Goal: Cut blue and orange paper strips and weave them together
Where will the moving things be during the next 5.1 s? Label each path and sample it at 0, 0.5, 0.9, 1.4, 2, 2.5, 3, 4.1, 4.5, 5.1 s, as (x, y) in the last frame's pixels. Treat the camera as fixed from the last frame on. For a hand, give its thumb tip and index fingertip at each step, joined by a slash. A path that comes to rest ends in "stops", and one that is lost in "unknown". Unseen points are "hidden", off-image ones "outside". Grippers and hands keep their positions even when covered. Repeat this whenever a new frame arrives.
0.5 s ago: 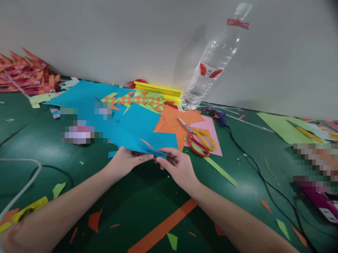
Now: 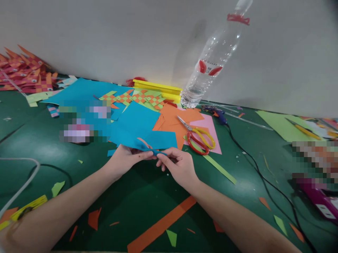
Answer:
blue paper strip: (127, 140) (126, 141) (137, 137) (153, 134) (191, 150) (194, 148) (195, 149) (196, 156) (198, 156) (195, 152)
left hand: (154, 152)/(149, 150) (154, 152)/(149, 150) (134, 132)/(127, 131) (129, 130)/(120, 130) (159, 160)/(150, 160) (157, 157)/(155, 161) (156, 156)/(155, 162) (157, 160)/(156, 164) (158, 161)/(158, 155) (157, 159)/(158, 163)
right hand: (159, 156)/(157, 159) (158, 156)/(156, 158) (165, 148)/(166, 152) (186, 135)/(187, 144) (159, 160)/(160, 156) (162, 153)/(165, 161) (163, 152)/(168, 162) (160, 156)/(161, 164) (162, 154)/(163, 159) (161, 154)/(165, 164)

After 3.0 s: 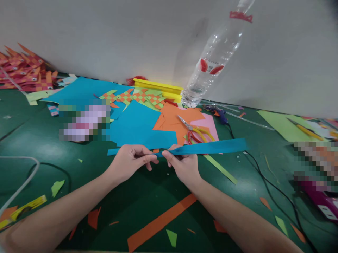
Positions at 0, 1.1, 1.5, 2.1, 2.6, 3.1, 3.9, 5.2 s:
blue paper strip: (195, 148) (196, 155) (199, 155) (195, 151) (193, 150) (191, 147) (176, 141) (143, 158)
left hand: (157, 156)/(155, 161) (158, 159)/(156, 163) (158, 160)/(159, 154) (158, 159)/(158, 162) (157, 157)/(157, 164) (156, 154)/(153, 162) (155, 152)/(153, 161) (128, 133)/(129, 128)
right hand: (163, 151)/(169, 162) (160, 155)/(161, 164) (162, 153)/(163, 158) (161, 153)/(166, 163) (161, 151)/(168, 164) (166, 146)/(167, 159) (178, 134)/(181, 145) (169, 145)/(178, 154)

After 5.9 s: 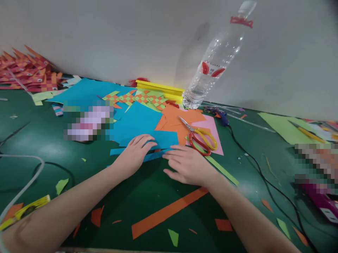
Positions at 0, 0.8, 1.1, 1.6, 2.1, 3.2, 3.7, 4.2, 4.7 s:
blue paper strip: (147, 157) (147, 157) (146, 157) (138, 155) (133, 156) (132, 156) (132, 156) stops
scissors with red and yellow handles: (195, 134) (195, 132) (206, 128) (217, 130) (197, 156) (189, 155) (187, 156) stops
left hand: (143, 149)/(156, 147) (154, 156)/(160, 154) (156, 158)/(160, 155) (147, 151)/(152, 150) (154, 158)/(161, 155) (146, 155)/(163, 154) stops
right hand: (163, 171)/(165, 165) (198, 141)/(199, 136) (206, 135)/(208, 131) (208, 140)/(213, 129) (203, 165)/(197, 152) (196, 162)/(189, 148) stops

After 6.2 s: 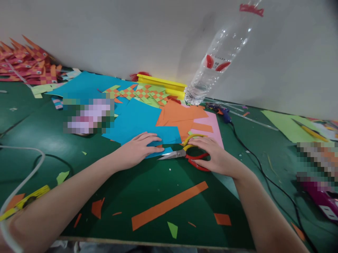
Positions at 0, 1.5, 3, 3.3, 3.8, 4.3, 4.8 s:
scissors with red and yellow handles: (185, 153) (175, 160) (195, 158) (202, 157) (203, 154) (180, 156) (172, 159)
left hand: (151, 150)/(163, 151) (150, 149)/(163, 151) (151, 151)/(156, 139) stops
right hand: (193, 160)/(186, 146) (184, 166)/(178, 154) (204, 166)/(195, 153) (210, 165)/(203, 153) (210, 163)/(203, 151) (190, 165)/(184, 153) (180, 169)/(176, 153)

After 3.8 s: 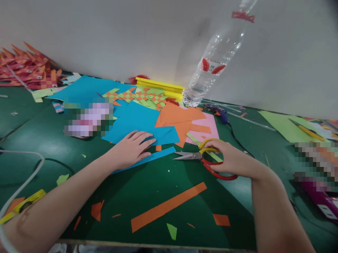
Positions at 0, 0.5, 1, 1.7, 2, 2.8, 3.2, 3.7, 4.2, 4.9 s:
blue paper strip: (143, 161) (144, 160) (146, 161) (152, 161) (156, 161) (151, 150) (148, 152) stops
scissors with red and yellow handles: (201, 155) (179, 157) (171, 161) (179, 163) (187, 163) (185, 152) (181, 153) (183, 155) (178, 154) (175, 156)
left hand: (152, 153)/(155, 142) (152, 152)/(155, 142) (153, 155)/(155, 142) (153, 164)/(153, 153) (150, 164)/(146, 161) (150, 147)/(151, 146) (148, 147)/(160, 148) stops
right hand: (208, 164)/(201, 152) (188, 166)/(182, 154) (179, 170)/(174, 154) (189, 169)/(181, 156) (194, 168)/(187, 156) (191, 159)/(188, 145) (190, 161)/(184, 147) (191, 164)/(184, 151) (187, 163)/(181, 148) (182, 166)/(177, 151)

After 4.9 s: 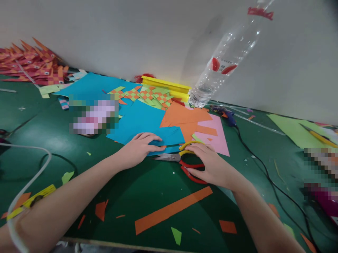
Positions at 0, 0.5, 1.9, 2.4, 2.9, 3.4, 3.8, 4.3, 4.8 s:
scissors with red and yellow handles: (180, 157) (179, 157) (177, 158) (174, 160) (170, 162) (167, 163) (164, 163) (162, 165) (160, 165)
right hand: (187, 168)/(182, 153) (186, 169)/(182, 153) (185, 168)/(181, 152) (181, 168)/(178, 155) (178, 173)/(174, 158) (176, 173)/(170, 158) (173, 173)/(167, 158) (171, 176)/(166, 160) (170, 177)/(165, 161)

